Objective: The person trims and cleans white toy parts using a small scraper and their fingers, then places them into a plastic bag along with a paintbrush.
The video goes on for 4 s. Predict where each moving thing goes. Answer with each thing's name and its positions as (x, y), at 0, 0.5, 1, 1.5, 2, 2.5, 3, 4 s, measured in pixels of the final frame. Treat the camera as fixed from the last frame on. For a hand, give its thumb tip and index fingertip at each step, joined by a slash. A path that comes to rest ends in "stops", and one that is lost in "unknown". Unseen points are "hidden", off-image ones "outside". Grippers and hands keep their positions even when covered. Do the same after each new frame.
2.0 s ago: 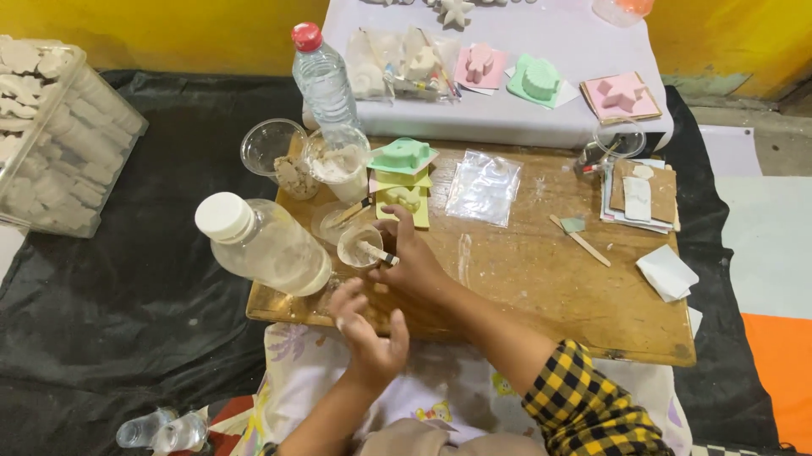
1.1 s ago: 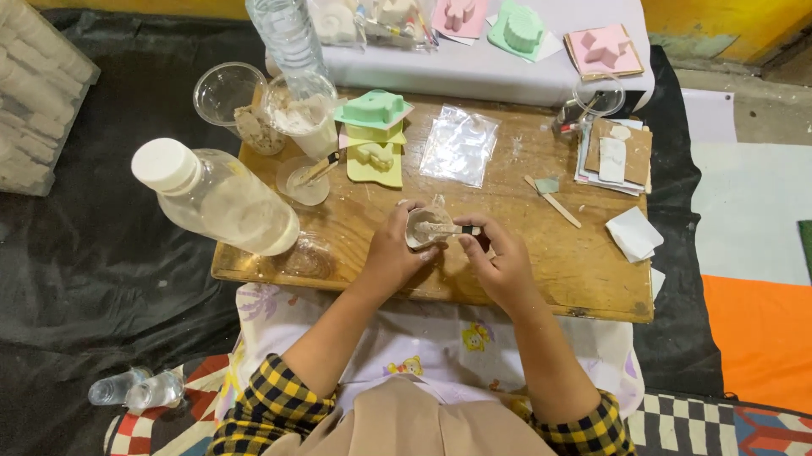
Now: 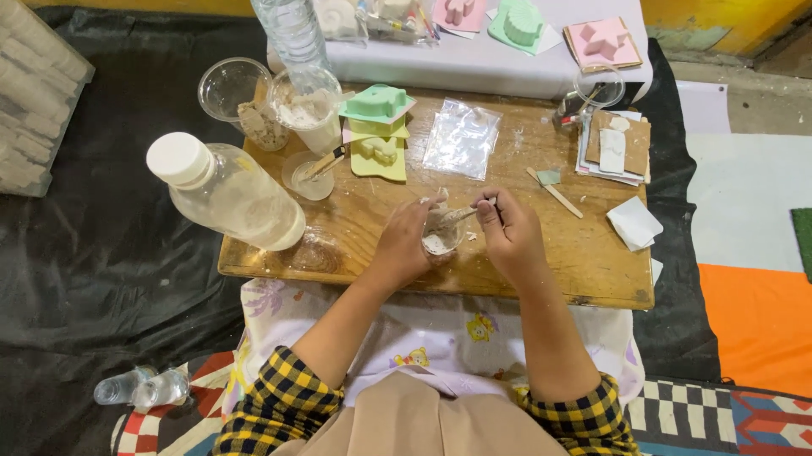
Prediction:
small plastic cup with plaster residue: (440, 234) (443, 234) (445, 234) (441, 233) (443, 229) (448, 229) (450, 229) (281, 277)
plaster-coated scraper with dark handle: (464, 213) (463, 220) (464, 221) (461, 221) (468, 228) (468, 224) (470, 218) (513, 181)
left hand: (460, 258)/(443, 200) (467, 261)/(446, 214) (465, 260)/(444, 216) (457, 254)/(442, 213) (441, 263)/(440, 198) (451, 257)/(442, 204) (445, 259)/(443, 202) (331, 336)/(268, 218)
right hand: (484, 202)/(471, 209) (477, 212)/(469, 215) (481, 212)/(472, 217) (481, 216)/(469, 216) (475, 224)/(466, 226) (488, 221)/(473, 229) (485, 216)/(476, 221) (553, 178)/(545, 179)

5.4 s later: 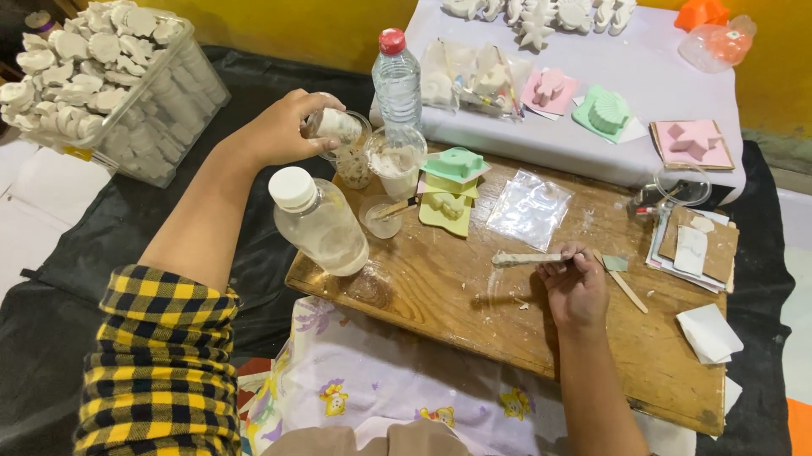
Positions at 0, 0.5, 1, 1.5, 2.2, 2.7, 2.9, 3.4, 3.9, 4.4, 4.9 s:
left hand: (334, 144)/(338, 110) (334, 153)/(342, 115) (318, 149)/(336, 121) (335, 147)/(341, 122) (343, 145)/(339, 124) (341, 133)/(340, 111) (344, 140)/(337, 114) (350, 133)/(336, 109) (346, 122)/(338, 109) (336, 129)/(339, 111) (349, 135)/(338, 114)

